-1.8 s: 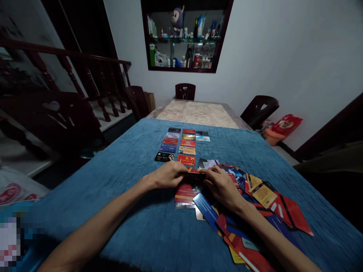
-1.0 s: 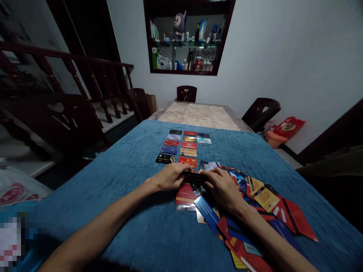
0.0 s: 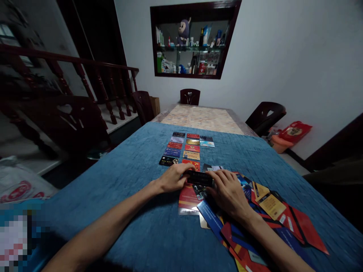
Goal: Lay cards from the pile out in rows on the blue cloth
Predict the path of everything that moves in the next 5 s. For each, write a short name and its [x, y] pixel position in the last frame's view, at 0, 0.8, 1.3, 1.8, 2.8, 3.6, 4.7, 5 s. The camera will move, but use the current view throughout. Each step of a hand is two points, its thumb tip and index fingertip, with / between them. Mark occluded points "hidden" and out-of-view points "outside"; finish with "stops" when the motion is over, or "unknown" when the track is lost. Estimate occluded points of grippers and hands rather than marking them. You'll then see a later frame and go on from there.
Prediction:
black card with gold lettering: [200, 178] [201, 176] [200, 170] [191, 145] [180, 130] stops
left hand: [186, 176]/[196, 173] [192, 181]/[199, 169] [195, 177]/[198, 163] [183, 153]/[189, 142] [176, 135]/[178, 133] [174, 136]/[178, 135] [176, 133]/[178, 134] [183, 135]/[184, 137]
right hand: [208, 184]/[205, 173] [210, 183]/[208, 170] [210, 178]/[205, 163] [199, 154]/[196, 144] [186, 136]/[184, 132] [185, 137]/[183, 134] [188, 136]/[186, 135] [193, 137]/[193, 139]

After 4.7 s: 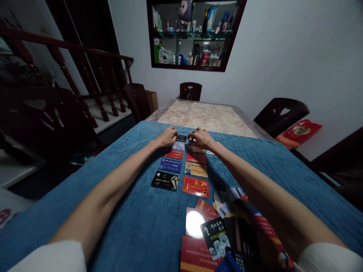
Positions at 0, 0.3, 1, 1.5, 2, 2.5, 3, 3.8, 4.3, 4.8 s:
golden-tan VIP card: outside outside outside outside outside [306, 264] [284, 257] [291, 260] [289, 247] [294, 250]
left hand: [175, 136]/[177, 137] [184, 141]/[186, 143] [228, 186]/[230, 191] [288, 254]/[287, 245] outside outside/[274, 253] [260, 253]/[254, 234] [258, 229]/[251, 233] [253, 225]/[256, 231] [255, 228]/[264, 233]
right hand: [190, 141]/[188, 140] [198, 144]/[197, 145] [256, 187]/[252, 189] [314, 218]/[302, 215] [319, 230]/[304, 224] [291, 243]/[278, 230] [285, 264]/[271, 236] [289, 246]/[276, 238] [294, 241]/[287, 241] [304, 239]/[295, 232]

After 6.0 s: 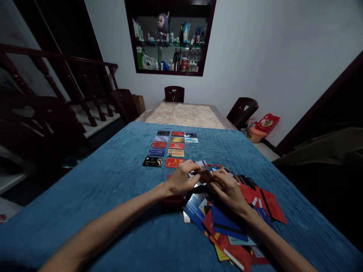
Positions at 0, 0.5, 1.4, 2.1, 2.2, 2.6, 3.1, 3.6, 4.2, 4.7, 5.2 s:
golden-tan VIP card: [204, 176] [199, 181] [199, 178] [198, 177] [198, 177] [199, 177] [199, 175] [190, 164] [178, 152] stops
left hand: [198, 175]/[203, 175] [188, 181]/[192, 183] [188, 178]/[193, 176] [188, 176]/[193, 171] [188, 176]/[193, 169] [188, 178]/[194, 170] [187, 180]/[196, 165] [179, 169]/[186, 159] [171, 155]/[175, 151] [169, 156]/[173, 153] [169, 156]/[173, 154]
right hand: [212, 181]/[208, 180] [211, 181]/[206, 178] [207, 182]/[203, 173] [207, 181]/[202, 171] [208, 180]/[202, 171] [209, 180]/[203, 170] [208, 180]/[204, 168] [195, 170]/[193, 159] [183, 156]/[183, 152] [182, 157]/[181, 155] [182, 157]/[182, 156]

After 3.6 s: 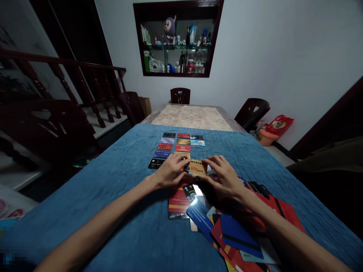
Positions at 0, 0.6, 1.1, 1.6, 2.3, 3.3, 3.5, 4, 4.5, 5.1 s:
golden-tan VIP card: [197, 168] [185, 155] [183, 156] stops
blue card with white text: [199, 215] [199, 215] [199, 215] [199, 215] [199, 215] [199, 215] [199, 215] [197, 209] stops
left hand: [185, 172]/[192, 162] [177, 157]/[181, 153] [175, 158]/[179, 156] [175, 159]/[179, 156] [176, 157]/[178, 157] [205, 200]/[205, 183] [204, 200]/[203, 183] [192, 187]/[196, 180] [187, 215]/[197, 201] [189, 213]/[192, 204]
right hand: [202, 175]/[200, 162] [190, 158]/[189, 154] [188, 159]/[188, 157] [188, 160]/[188, 158] [189, 160]/[187, 157] [208, 177]/[203, 175] [208, 179]/[203, 177] [204, 187]/[198, 185] [202, 191]/[196, 190] [200, 197]/[194, 195]

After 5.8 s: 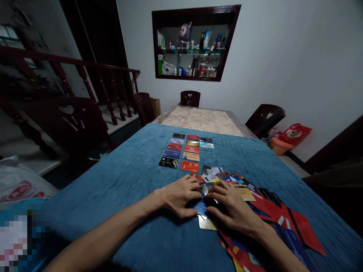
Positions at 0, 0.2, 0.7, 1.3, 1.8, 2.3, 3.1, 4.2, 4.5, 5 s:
blue card with white text: [202, 207] [202, 205] [204, 197] [203, 187] [204, 184] [200, 184] [193, 184] [192, 179] [192, 177] [190, 175]
left hand: [197, 215]/[202, 202] [195, 209]/[199, 201] [197, 192]/[195, 197] [191, 184]/[196, 187] [192, 186]/[197, 189] [191, 180]/[196, 177] [181, 181]/[186, 179] [185, 178]/[188, 175] [185, 176]/[191, 169] [184, 176]/[190, 168]
right hand: [208, 207]/[204, 201] [207, 211]/[203, 202] [210, 197]/[202, 196] [211, 192]/[208, 196] [214, 184]/[212, 183] [202, 179]/[200, 179] [206, 185]/[198, 179] [207, 182]/[199, 173] [206, 181]/[198, 170] [203, 179]/[196, 166]

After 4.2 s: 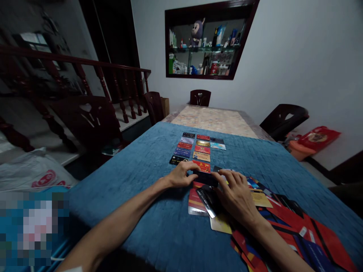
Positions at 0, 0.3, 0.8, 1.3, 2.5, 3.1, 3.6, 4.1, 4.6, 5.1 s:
blue card with white text: [206, 178] [205, 176] [203, 174] [194, 159] [181, 151] stops
left hand: [196, 177]/[200, 174] [197, 175]/[202, 169] [195, 175]/[202, 167] [188, 166]/[194, 152] [176, 155]/[181, 151] [176, 154]/[180, 152] [177, 154]/[180, 151] [178, 150]/[181, 150] [194, 170]/[196, 169] [220, 225]/[214, 203]
right hand: [219, 183]/[211, 173] [218, 182]/[210, 170] [215, 180]/[208, 166] [202, 167]/[200, 155] [189, 158]/[188, 152] [188, 158]/[188, 154] [189, 158]/[188, 153] [194, 156]/[192, 154] [206, 172]/[203, 170] [217, 192]/[206, 187]

